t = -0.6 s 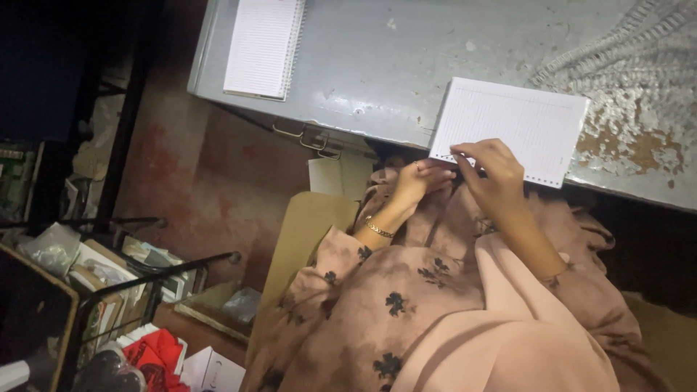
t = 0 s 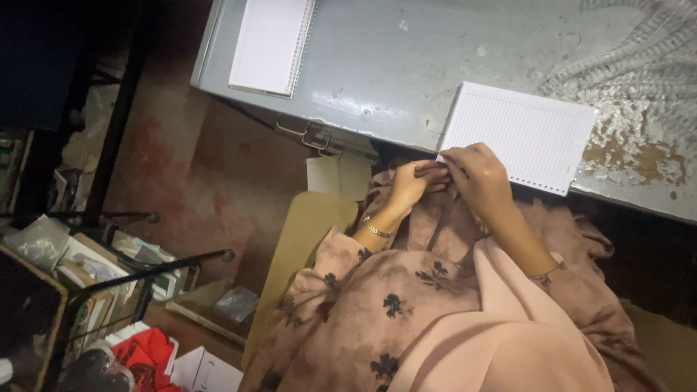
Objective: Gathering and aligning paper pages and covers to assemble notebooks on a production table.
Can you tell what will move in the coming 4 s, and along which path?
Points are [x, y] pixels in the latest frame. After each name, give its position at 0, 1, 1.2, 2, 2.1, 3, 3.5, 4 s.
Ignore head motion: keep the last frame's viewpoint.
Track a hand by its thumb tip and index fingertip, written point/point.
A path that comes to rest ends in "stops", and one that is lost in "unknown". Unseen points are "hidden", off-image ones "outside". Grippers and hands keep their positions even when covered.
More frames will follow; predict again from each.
left hand: [449, 173]/[442, 163] [610, 35]/[608, 23] outside outside outside outside outside [667, 94]/[623, 99]
right hand: [449, 161]/[444, 153] [663, 149]/[661, 138] [668, 153]/[670, 145] [658, 153]/[672, 146] [659, 153]/[672, 147] outside [687, 34]/outside outside

